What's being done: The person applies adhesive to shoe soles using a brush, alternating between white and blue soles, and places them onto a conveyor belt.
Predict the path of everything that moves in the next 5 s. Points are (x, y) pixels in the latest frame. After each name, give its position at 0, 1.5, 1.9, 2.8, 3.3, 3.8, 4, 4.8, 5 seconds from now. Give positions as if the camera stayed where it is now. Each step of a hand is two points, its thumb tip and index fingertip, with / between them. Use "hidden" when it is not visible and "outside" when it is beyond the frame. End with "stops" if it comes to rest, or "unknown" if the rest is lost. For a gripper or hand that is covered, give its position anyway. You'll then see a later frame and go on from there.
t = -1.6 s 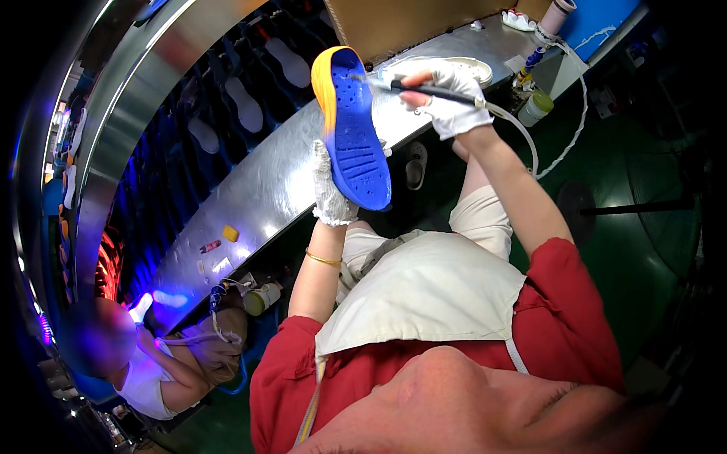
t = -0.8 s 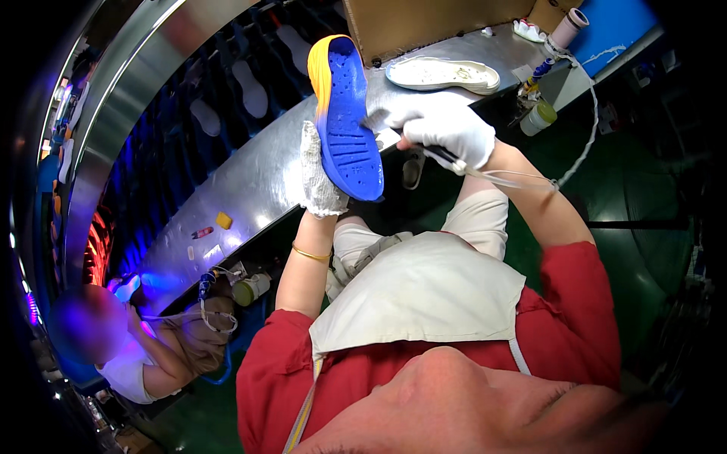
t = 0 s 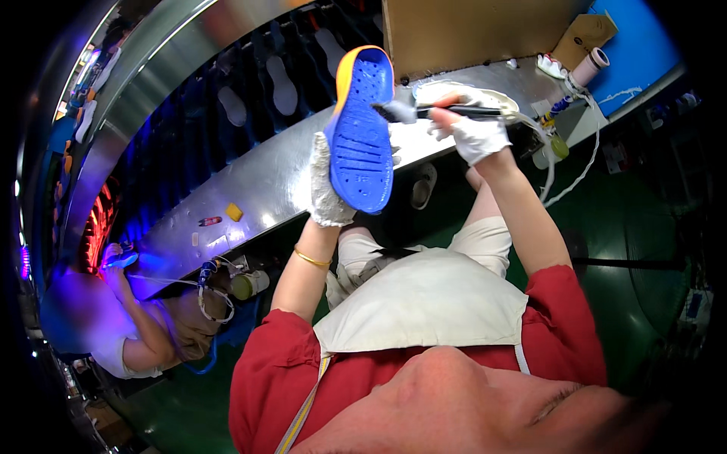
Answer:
white shoe sole: hidden hidden hidden (303, 162) (307, 157) (348, 169) (360, 176) (382, 199) (387, 198)
black glue brush with hose: (437, 112) (381, 130) (387, 153) (446, 177) (439, 178) (450, 168) (438, 168) (406, 178) (420, 169)
left hand: (309, 134)/(362, 116) (92, 121)/(92, 119) (101, 128)/(93, 130) (300, 163)/(276, 149) (315, 158)/(290, 151) (352, 172)/(362, 160) (323, 170)/(370, 149) (335, 180)/(373, 161) (332, 178)/(370, 157)
right hand: (436, 116)/(435, 111) (388, 142)/(378, 126) (382, 165)/(375, 139) (438, 186)/(441, 185) (427, 185)/(430, 182) (440, 172)/(446, 167) (425, 170)/(432, 160) (387, 178)/(394, 168) (398, 173)/(403, 163)

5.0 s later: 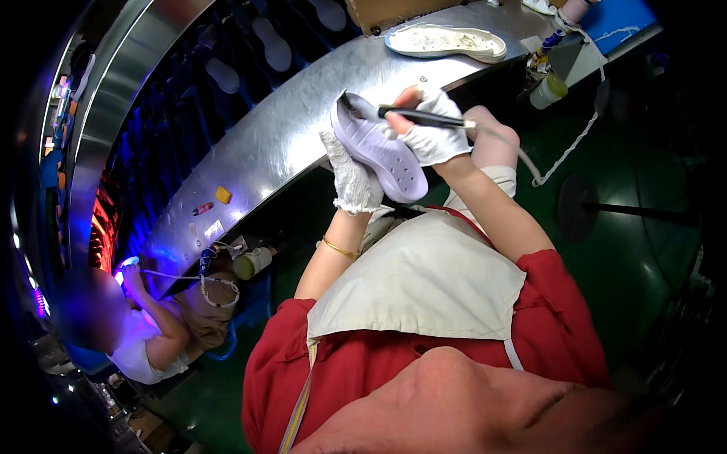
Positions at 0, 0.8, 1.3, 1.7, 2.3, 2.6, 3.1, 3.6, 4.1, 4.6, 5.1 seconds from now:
white shoe sole: (378, 149) (371, 177) (348, 125) (300, 102) (296, 92) (299, 85) (334, 78) (354, 93) (349, 95) (309, 61) (357, 125)
black glue brush with hose: (409, 115) (416, 174) (404, 151) (383, 144) (387, 141) (394, 128) (396, 132) (395, 117) (397, 106) (411, 88) hidden
left hand: (315, 137)/(354, 109) (315, 148)/(373, 133) (292, 135)/(355, 100) (268, 119)/(320, 74) (249, 120)/(321, 61) (238, 121)/(320, 59) (272, 80)/(353, 58) (335, 52)/(355, 64) (338, 55)/(354, 73) (250, 64)/(309, 50) (318, 118)/(355, 94)
right hand: (384, 122)/(389, 110) (406, 179)/(409, 170) (393, 160)/(396, 151) (374, 147)/(377, 139) (376, 143)/(379, 134) (383, 139)/(381, 132) (388, 149)/(386, 142) (389, 143)/(383, 135) (391, 129)/(388, 123) (403, 111)/(400, 100) (395, 96)/(399, 91)

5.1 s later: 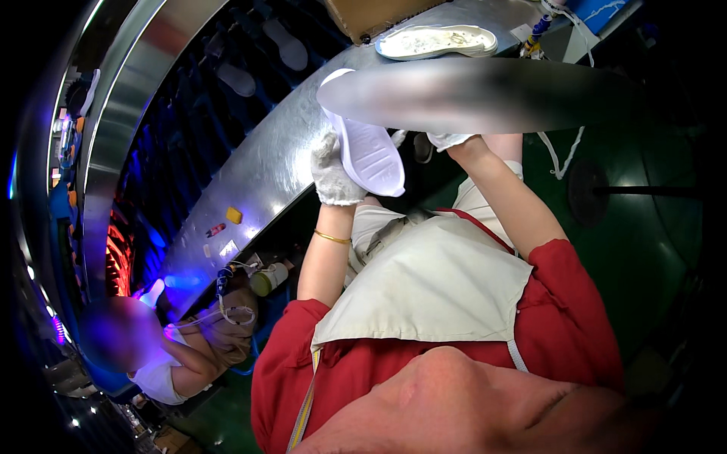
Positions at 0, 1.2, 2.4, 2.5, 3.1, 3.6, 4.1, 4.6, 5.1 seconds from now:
white shoe sole: (361, 138) (323, 120) (310, 98) (310, 96) (313, 92) (330, 96) (345, 111) (338, 91) (339, 104)
black glue brush with hose: hidden (399, 165) (385, 135) (381, 133) (373, 151) (369, 133) (387, 113) (401, 105) (384, 116)
left hand: (320, 135)/(356, 106) (276, 119)/(316, 91) (269, 116)/(307, 89) (267, 113)/(308, 85) (269, 95)/(310, 77) (293, 81)/(326, 82) (324, 88)/(342, 86) (295, 82)/(345, 79) (301, 114)/(332, 91)
right hand: (398, 106)/(401, 99) (377, 174)/(374, 164) (366, 153)/(363, 145) (367, 153)/(363, 146) (365, 161)/(359, 154) (362, 151)/(354, 144) (386, 136)/(376, 132) (381, 126)/(379, 117) (360, 134)/(363, 128)

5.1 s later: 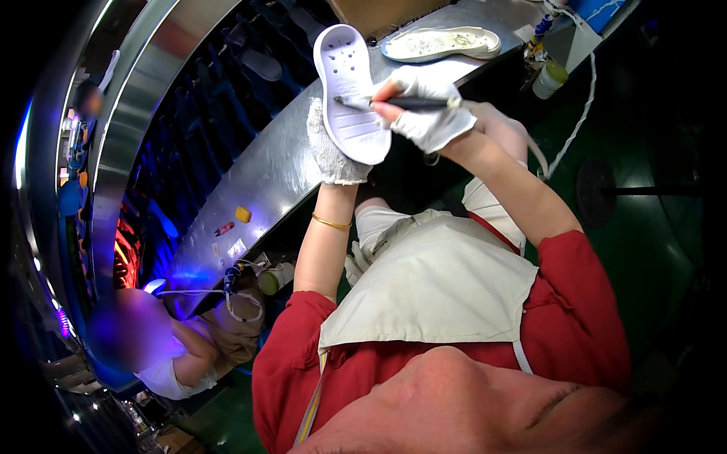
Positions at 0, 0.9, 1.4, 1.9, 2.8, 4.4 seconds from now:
white shoe sole: (351, 96) (352, 110) (343, 108) (356, 117) (329, 112) (291, 116)
black glue brush with hose: (398, 102) (391, 112) (396, 152) (418, 86) (418, 144) (395, 153)
left hand: (313, 106)/(344, 84) (323, 118)/(352, 96) (311, 119)/(340, 98) (308, 124)/(361, 106) (290, 117)/(329, 98) (247, 140)/(291, 102)
right hand: (374, 120)/(376, 114) (360, 115)/(365, 107) (387, 155)/(384, 143) (408, 91)/(405, 86) (423, 148)/(409, 146) (398, 171)/(390, 161)

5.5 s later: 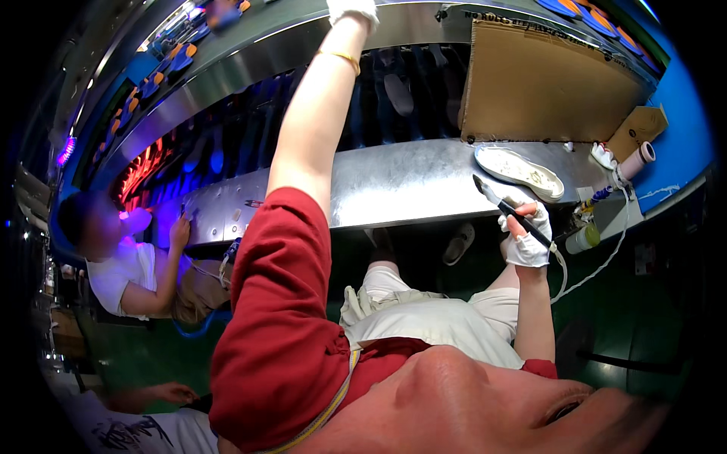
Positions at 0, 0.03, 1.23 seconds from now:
black glue brush with hose: (513, 215) (513, 216) (490, 226)
left hand: outside (389, 1)/outside (363, 204)/(359, 193)
right hand: (510, 223)/(519, 214) (507, 224)/(517, 215) (487, 230)/(491, 219)

